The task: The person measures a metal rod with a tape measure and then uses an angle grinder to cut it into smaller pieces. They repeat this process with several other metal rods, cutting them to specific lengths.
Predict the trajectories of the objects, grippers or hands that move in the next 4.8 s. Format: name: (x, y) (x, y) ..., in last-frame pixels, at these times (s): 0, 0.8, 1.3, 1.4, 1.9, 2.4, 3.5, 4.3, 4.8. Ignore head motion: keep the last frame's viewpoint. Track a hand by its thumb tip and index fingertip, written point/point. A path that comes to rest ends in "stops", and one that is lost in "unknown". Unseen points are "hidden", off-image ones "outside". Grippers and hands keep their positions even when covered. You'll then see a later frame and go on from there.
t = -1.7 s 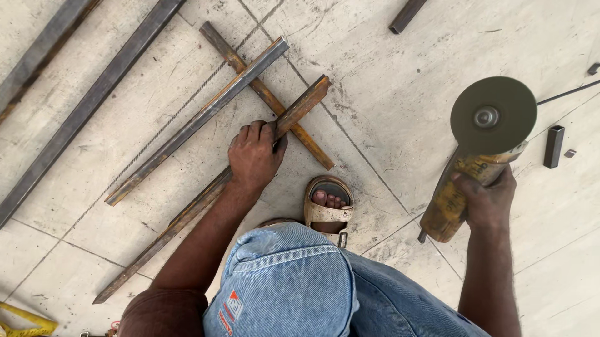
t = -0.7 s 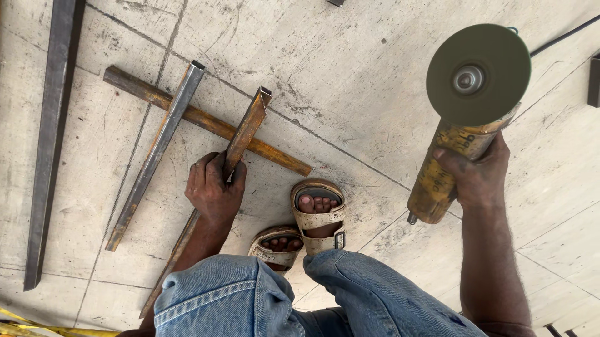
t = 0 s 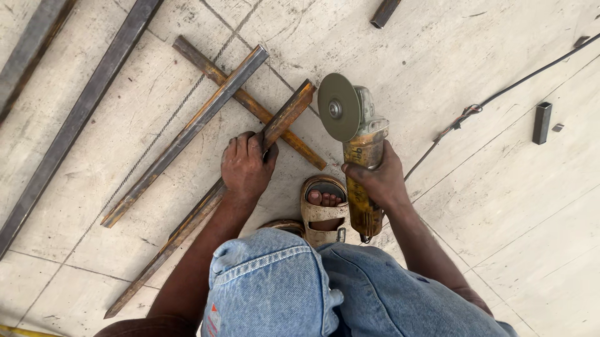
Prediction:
yellow angle grinder: (362, 154) (351, 165) (434, 170) (433, 171) (386, 134) (380, 134) (373, 129) (382, 127) (388, 127)
long rusty square metal tube: (214, 197) (193, 206) (155, 207) (162, 206) stops
shorter rusty square metal tube: hidden (183, 212) (183, 212) (223, 176) (246, 158) (266, 143) (272, 143) (277, 147) (280, 147)
left hand: (272, 142)/(259, 134) (270, 143)/(257, 137) (215, 167)/(204, 158) (216, 191)/(201, 181) (239, 184)/(227, 172) (265, 153)/(258, 140) (272, 152)/(263, 141) (282, 152)/(273, 144) (283, 157)/(274, 146)
right hand: (345, 168)/(362, 146) (337, 173)/(353, 154) (419, 173)/(436, 156) (417, 173)/(434, 155) (369, 148)/(391, 124) (358, 147)/(382, 124) (354, 143)/(377, 120) (362, 142)/(388, 115) (365, 143)/(392, 115)

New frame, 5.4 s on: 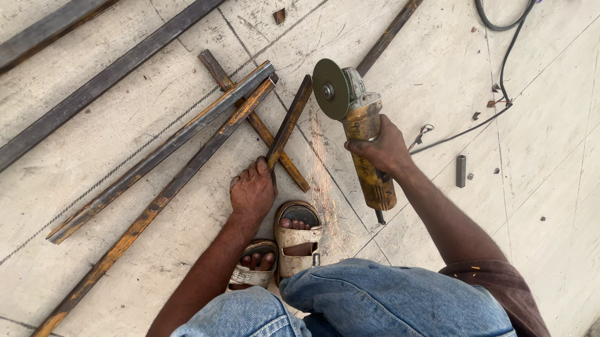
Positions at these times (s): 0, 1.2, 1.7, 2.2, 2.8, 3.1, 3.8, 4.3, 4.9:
yellow angle grinder: (363, 136) (358, 134) (358, 133) (357, 132) (356, 133) (355, 133) (356, 133) (363, 133) (385, 133)
shorter rusty square metal tube: (270, 161) (272, 162) (273, 164) (274, 164) (274, 163) (273, 161) (275, 161) (271, 164) (252, 150)
left hand: (267, 177)/(258, 161) (269, 180)/(261, 163) (267, 178)/(262, 164) (271, 182)/(262, 163) (270, 179)/(263, 162) (270, 179)/(262, 162) (270, 177)/(263, 162) (269, 174)/(261, 164) (259, 144)/(255, 148)
right hand: (348, 147)/(363, 127) (343, 147)/(360, 125) (343, 148)/(359, 126) (343, 147)/(358, 126) (342, 149)/(357, 127) (342, 149)/(355, 128) (341, 148)/(355, 128) (349, 146)/(362, 125) (370, 146)/(386, 125)

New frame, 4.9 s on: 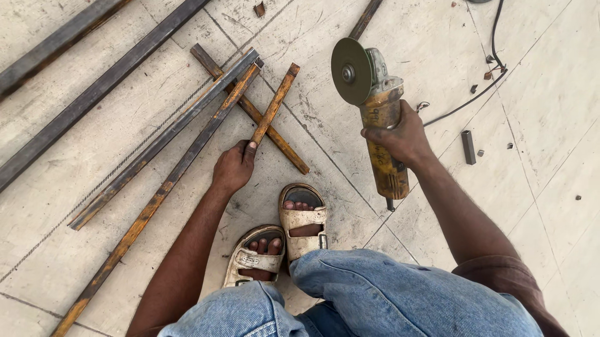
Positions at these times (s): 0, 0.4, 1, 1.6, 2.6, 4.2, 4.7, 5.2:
yellow angle grinder: (380, 120) (380, 119) (375, 117) (374, 117) (364, 120) hidden (292, 211) (263, 231)
shorter rusty square metal tube: (248, 150) (239, 162) (229, 176) (221, 176) (246, 172) (270, 121) (271, 148) (230, 149)
left hand: (254, 143)/(252, 148) (254, 154)/(244, 148) (244, 173)/(230, 162) (234, 168)/(224, 164) (258, 169)/(239, 158) (266, 161)/(253, 139) (274, 174)/(256, 151) (314, 212)/(319, 177)

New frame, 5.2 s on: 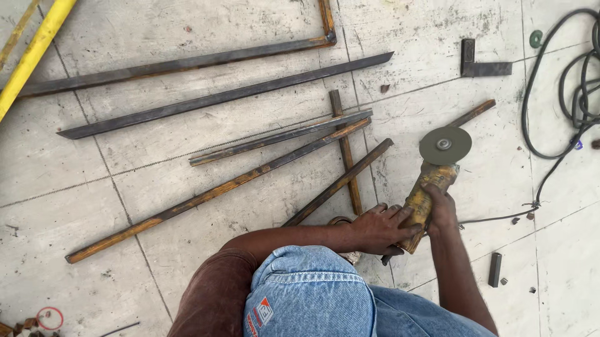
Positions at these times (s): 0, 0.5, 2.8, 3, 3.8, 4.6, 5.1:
yellow angle grinder: (429, 189) (468, 188) (568, 138) stops
left hand: (400, 257)/(417, 228) (412, 234)/(418, 208) (477, 159)/(415, 154) (415, 224)/(372, 215) (399, 299)/(385, 264) outside unknown
right hand: (424, 188)/(423, 190) (453, 186)/(441, 187) unknown

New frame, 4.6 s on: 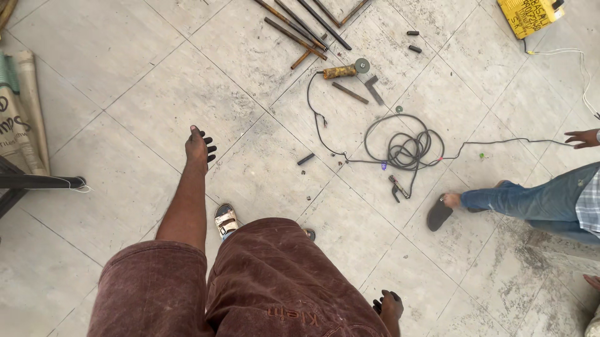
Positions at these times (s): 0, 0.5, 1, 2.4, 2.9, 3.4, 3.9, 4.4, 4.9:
yellow angle grinder: (344, 70) (344, 70) (344, 70) (344, 70) (344, 70) (371, 111) (370, 123) (365, 124) (391, 97)
shorter rusty square metal tube: (295, 38) (295, 38) (295, 38) (295, 38) (295, 38) (321, 94) (326, 81) (328, 79) (332, 74)
right hand: (382, 285)/(389, 286) (423, 250)/(431, 243) (436, 183)/(439, 180) (376, 151)/(379, 151) (363, 119)/(367, 123) (375, 104)/(382, 110) (365, 119)/(376, 123) (361, 119)/(369, 126) (399, 94)/(393, 96)

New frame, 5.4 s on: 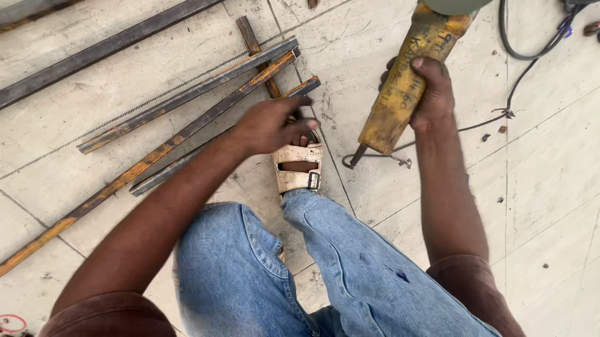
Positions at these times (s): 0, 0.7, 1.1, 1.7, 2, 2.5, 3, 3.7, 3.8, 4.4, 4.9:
yellow angle grinder: (419, 61) (345, 113) (338, 123) (344, 124) (325, 128) (324, 122) stops
shorter rusty square metal tube: (221, 139) (236, 144) (244, 145) (254, 142) (264, 147) (263, 145) (266, 146) (273, 144) (271, 145) (270, 143) (268, 141)
left hand: (304, 127)/(298, 105) (238, 155)/(232, 144) (248, 162)/(234, 146) (244, 178)/(233, 170) (251, 182)/(239, 176) (252, 184)/(239, 181) (255, 188)/(243, 180) (255, 189)/(245, 179) (254, 189)/(245, 178) (249, 185)/(245, 176) (256, 186)/(245, 176)
right hand: (413, 65)/(406, 51) (347, 125)/(357, 108) (339, 136)/(351, 119) (339, 138)/(351, 122) (325, 135)/(338, 118) stops

